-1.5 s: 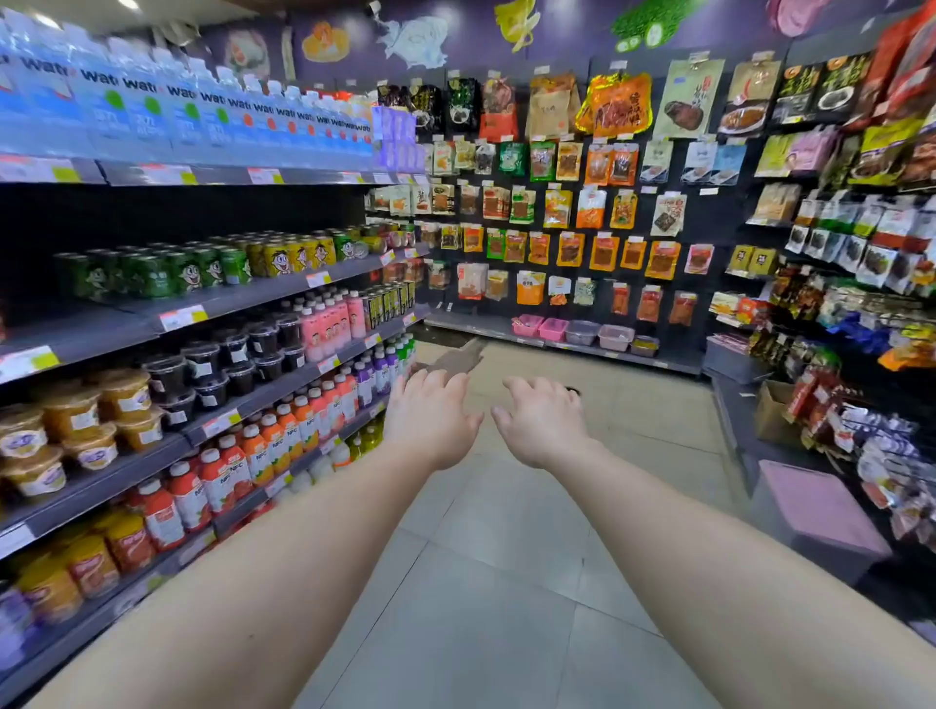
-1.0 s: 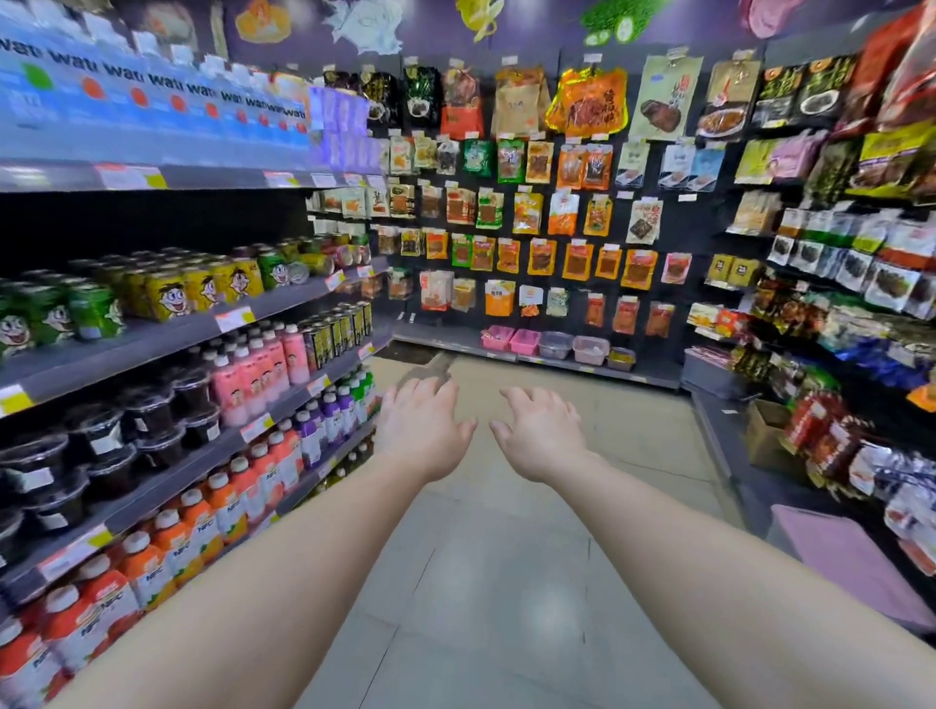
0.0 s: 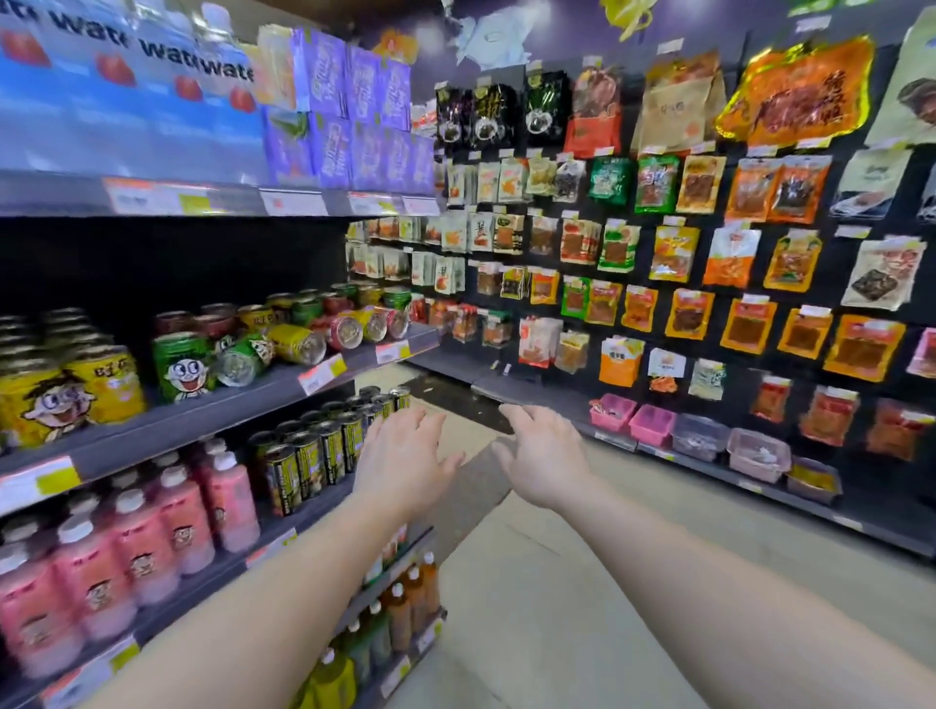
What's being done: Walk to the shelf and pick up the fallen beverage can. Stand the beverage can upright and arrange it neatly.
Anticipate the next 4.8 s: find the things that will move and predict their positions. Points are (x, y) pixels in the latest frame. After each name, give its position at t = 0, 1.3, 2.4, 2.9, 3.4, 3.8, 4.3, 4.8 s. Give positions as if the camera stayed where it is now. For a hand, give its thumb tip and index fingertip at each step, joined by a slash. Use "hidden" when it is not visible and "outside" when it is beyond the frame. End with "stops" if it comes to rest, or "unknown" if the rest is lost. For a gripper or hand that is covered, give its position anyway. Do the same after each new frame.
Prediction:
red cartoon milk can: (338, 332) (338, 332) (338, 332) (360, 305) (354, 322) (367, 301) (362, 286) (362, 286)
left hand: (461, 450)/(441, 411) (420, 316)/(392, 288) (405, 303)/(376, 283) (392, 315)/(352, 283) (362, 356)/(328, 323) (355, 310)/(314, 300) (300, 345)/(241, 330) (271, 375)/(231, 366)
right hand: (494, 437)/(503, 402) (429, 299)/(421, 278) (405, 306)/(387, 286) (405, 300)/(388, 275) (386, 356)/(364, 316) (369, 306)/(364, 282) (334, 335)/(324, 307) (304, 358)/(316, 335)

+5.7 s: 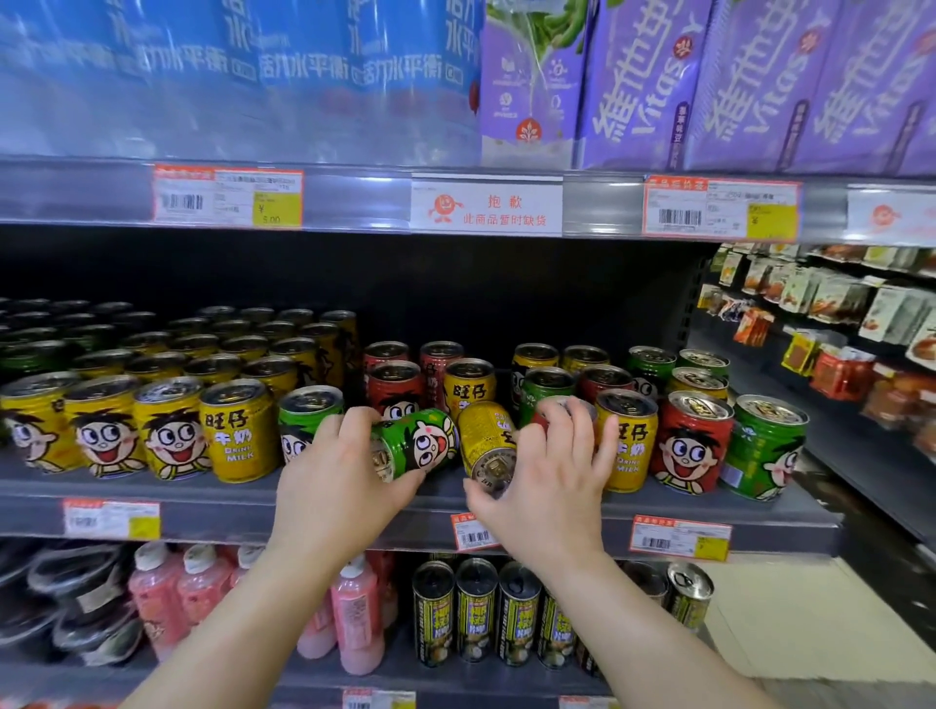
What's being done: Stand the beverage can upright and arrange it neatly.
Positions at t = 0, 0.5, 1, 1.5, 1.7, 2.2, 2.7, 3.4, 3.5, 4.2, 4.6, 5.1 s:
green cartoon milk can: (309, 420) (309, 420) (321, 418) (350, 440) (363, 440) (360, 431) (360, 431) (361, 435) (361, 435) (362, 439) (376, 397) (569, 421)
green cartoon milk can: (411, 443) (423, 435) (443, 438) stops
yellow cartoon milk can: (490, 446) (488, 426) (498, 437) stops
red cartoon milk can: (553, 415) (553, 415) (553, 415) (553, 415) (553, 415) (553, 415) (553, 415) (586, 418) (569, 426) (284, 446) (275, 445) (368, 434)
left hand: (425, 472)/(375, 416) (450, 464)/(394, 383) (387, 436)/(341, 389) (382, 454)/(309, 393) (393, 457)/(323, 386) (535, 439)/(492, 365) (530, 452)/(499, 374) (492, 435)/(442, 343) (482, 471)/(441, 373) (326, 462)/(282, 424) (319, 456)/(277, 425) (403, 452)/(361, 422)
right hand: (470, 481)/(524, 458) (464, 434)/(493, 398) (502, 422)/(516, 396) (513, 450)/(521, 405) (509, 449)/(518, 400) (575, 449)/(615, 377) (570, 444)/(619, 380) (536, 423)/(570, 367) (518, 434)/(545, 376) (331, 433)/(390, 373) (354, 376)/(394, 377) (551, 401)/(584, 378)

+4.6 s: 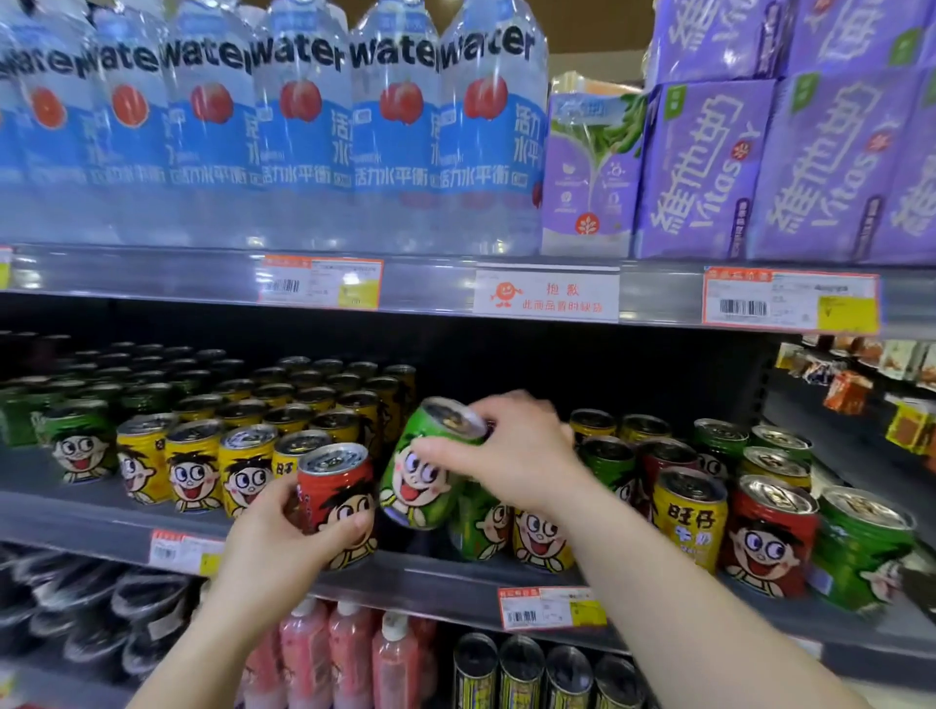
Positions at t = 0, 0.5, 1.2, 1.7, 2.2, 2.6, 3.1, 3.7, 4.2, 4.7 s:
green cartoon milk can: (431, 463) (626, 501) (633, 506) (633, 506) (633, 506) (633, 506) (633, 506) (633, 506) (636, 524) (658, 529)
green cartoon milk can: (480, 522) (480, 522) (500, 504) (511, 492) (679, 593) (744, 536) (707, 513) stops
red cartoon milk can: (336, 504) (419, 496) hidden hidden (420, 483) stops
yellow cartoon milk can: (687, 519) (687, 519) (687, 519) (687, 519) (713, 529) (909, 633) (883, 633) (521, 535) (508, 510) (524, 513)
left hand: (374, 515)/(339, 481) (452, 516)/(414, 482) (544, 516)/(455, 481) (543, 498)/(468, 444) (712, 630)/(645, 537) (803, 562)/(694, 476) (832, 609)/(703, 484) (545, 574)/(510, 520) (536, 537)/(509, 523) (552, 539)/(471, 464)
right hand: (412, 443)/(449, 442) (606, 479)/(643, 454) (662, 519)/(694, 453) (745, 522)/(799, 474) (669, 523)/(698, 473) (853, 621)/(842, 538) (876, 647)/(807, 545) (590, 526)/(594, 451) (624, 518)/(632, 463) (627, 545)/(657, 479)

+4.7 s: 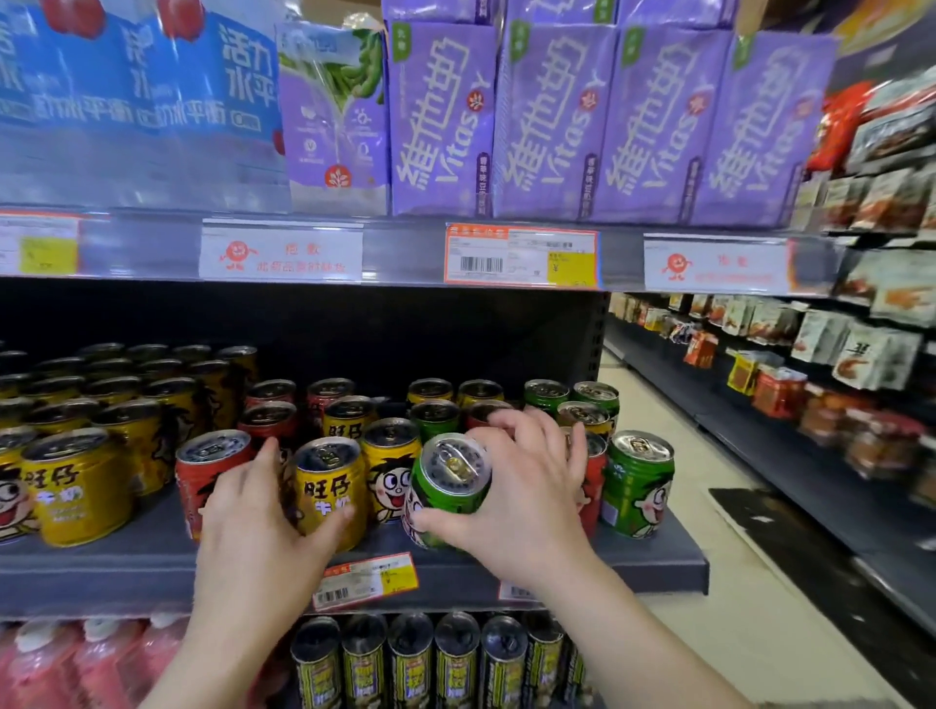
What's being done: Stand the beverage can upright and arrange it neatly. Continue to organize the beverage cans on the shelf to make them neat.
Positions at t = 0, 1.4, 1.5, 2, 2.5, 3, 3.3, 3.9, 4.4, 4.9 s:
green cartoon milk can: (446, 490) (666, 497) (647, 500) (573, 490) stops
yellow cartoon milk can: (390, 468) (390, 468) (390, 468) (390, 468) (382, 468) (389, 481) (410, 496) (424, 489) stops
yellow cartoon milk can: (329, 491) (330, 489) (330, 489) (330, 489) (330, 489) (330, 489) (330, 489) (324, 496) (351, 497) (368, 492)
red cartoon milk can: (591, 479) (553, 538) (519, 550) (420, 569) (227, 550) (204, 542) (206, 543) (202, 533) (286, 488) (288, 476)
left hand: (355, 514)/(270, 447) (592, 544)/(537, 483) (559, 555)/(505, 497) (453, 571)/(410, 516) (261, 541)/(216, 502) (238, 531)/(201, 490) (241, 527)/(194, 495) (247, 524)/(193, 483) (306, 487)/(272, 437) (493, 428)/(465, 389)
right hand: (409, 510)/(457, 441) (649, 495)/(665, 443) (631, 502)/(646, 444) (538, 478)/(586, 409) (360, 481)/(375, 405) (369, 461)/(386, 425) (401, 476)/(401, 442) (287, 480)/(323, 431) (339, 498)/(365, 432) (578, 420)/(583, 415)

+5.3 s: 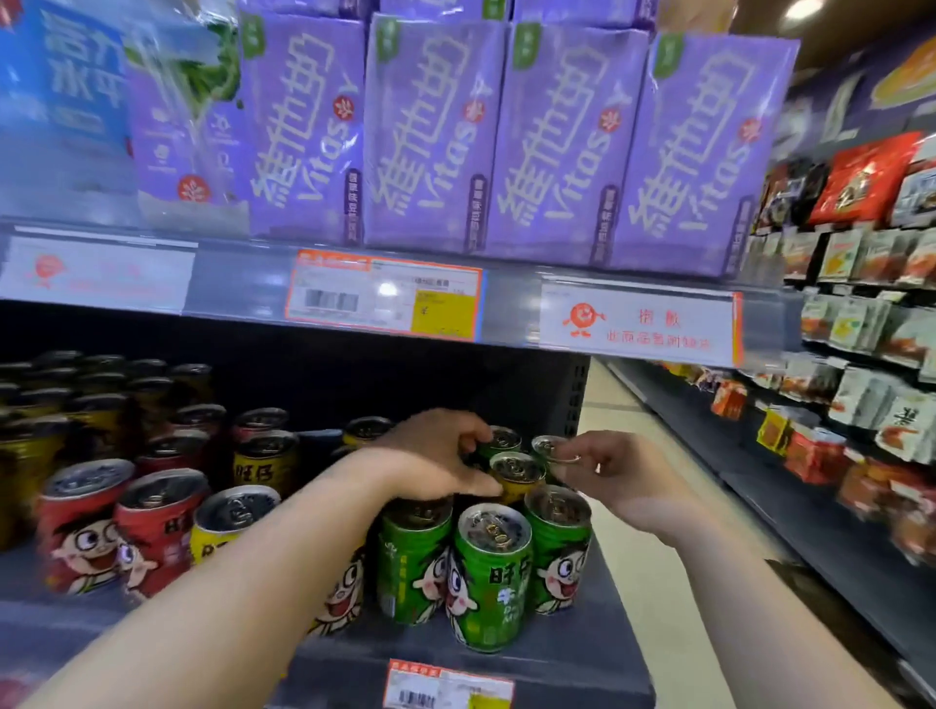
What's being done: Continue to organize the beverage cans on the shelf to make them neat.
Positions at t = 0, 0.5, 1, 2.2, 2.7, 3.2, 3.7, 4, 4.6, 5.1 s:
yellow cartoon milk can: (339, 592) (339, 592) (339, 592) (339, 592) (318, 583) (344, 568) stops
yellow cartoon milk can: (231, 523) (231, 523) (231, 523) (219, 560) (299, 484) stops
yellow cartoon milk can: (516, 475) (511, 466) (519, 462) (42, 596) (197, 574) (218, 561) (234, 564) (236, 569) (217, 568) (236, 569)
green cartoon milk can: (359, 471) (359, 471) (359, 471) (359, 471) (359, 471) (359, 471) (359, 471) (359, 471) (366, 464) (432, 407)
left hand: (502, 487)/(494, 435) (526, 491)/(500, 437) (508, 491)/(466, 406) (79, 637)/(38, 557) (222, 623)/(208, 514) (252, 601)/(227, 504) (265, 609)/(233, 522) (254, 620)/(243, 522) (239, 616)/(235, 525) (257, 623)/(239, 533)
right hand: (552, 471)/(552, 463) (530, 475)/(537, 434) (498, 512)/(512, 423) (176, 559)/(258, 455) (267, 558)/(285, 499) (296, 554)/(366, 463) (357, 541)/(388, 484) (363, 481)/(370, 446) (366, 503)/(349, 438) (443, 426)/(446, 345)

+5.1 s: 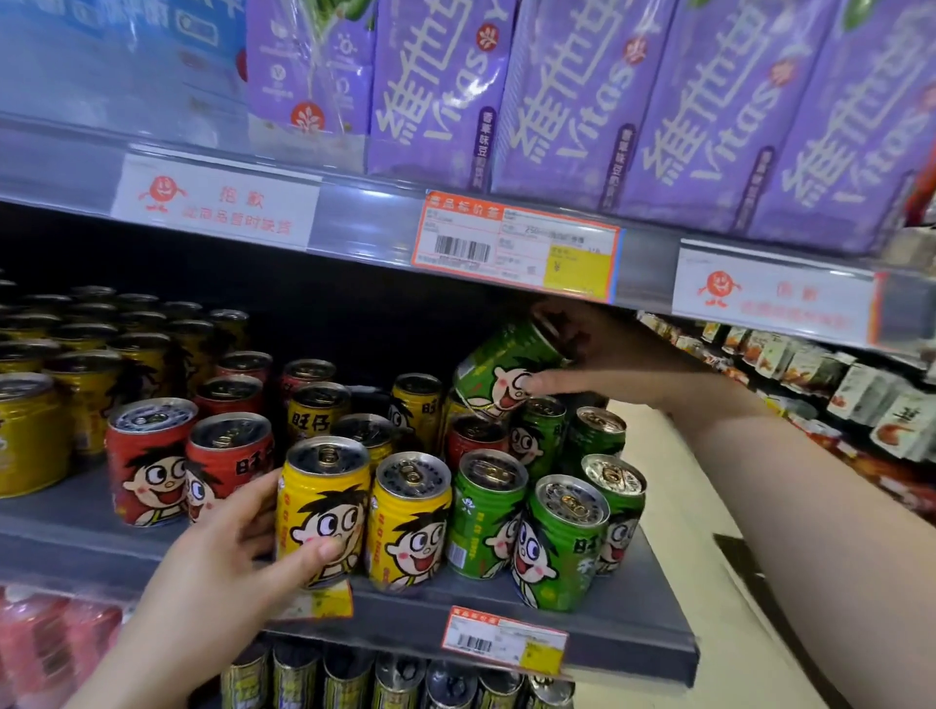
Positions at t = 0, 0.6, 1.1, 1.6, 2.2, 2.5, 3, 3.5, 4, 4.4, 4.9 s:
red cartoon milk can: (228, 462) (228, 462) (228, 462) (228, 462) (228, 462) (228, 462) (236, 459) (238, 437) (240, 418) stops
yellow cartoon milk can: (322, 510) (324, 509) (328, 508) (323, 511) (334, 501) (340, 496) (318, 510) stops
green cartoon milk can: (509, 368) (579, 444) (589, 461) stops
red cartoon milk can: (477, 437) (477, 437) (477, 437) (490, 432) (555, 400) (547, 401) (404, 394) (151, 498) (247, 497) (251, 485) (249, 487)
left hand: (339, 562)/(321, 476) (339, 561)/(312, 476) (336, 570)/(318, 466) (343, 559)/(320, 468) (361, 530)/(342, 467) (359, 523)/(341, 445) (279, 488)/(256, 420) (199, 558)/(171, 469) (257, 524)/(219, 448) (254, 512)/(212, 432) (271, 508)/(223, 441)
right hand: (518, 388)/(518, 308) (574, 453)/(582, 433) (524, 451)/(520, 387) (495, 463)/(464, 399) (552, 434)/(552, 328) (541, 437)/(542, 332) (384, 439)/(416, 327) (86, 542)/(153, 427) (289, 498)/(326, 426) (389, 395)/(387, 385) (381, 426)/(390, 384)

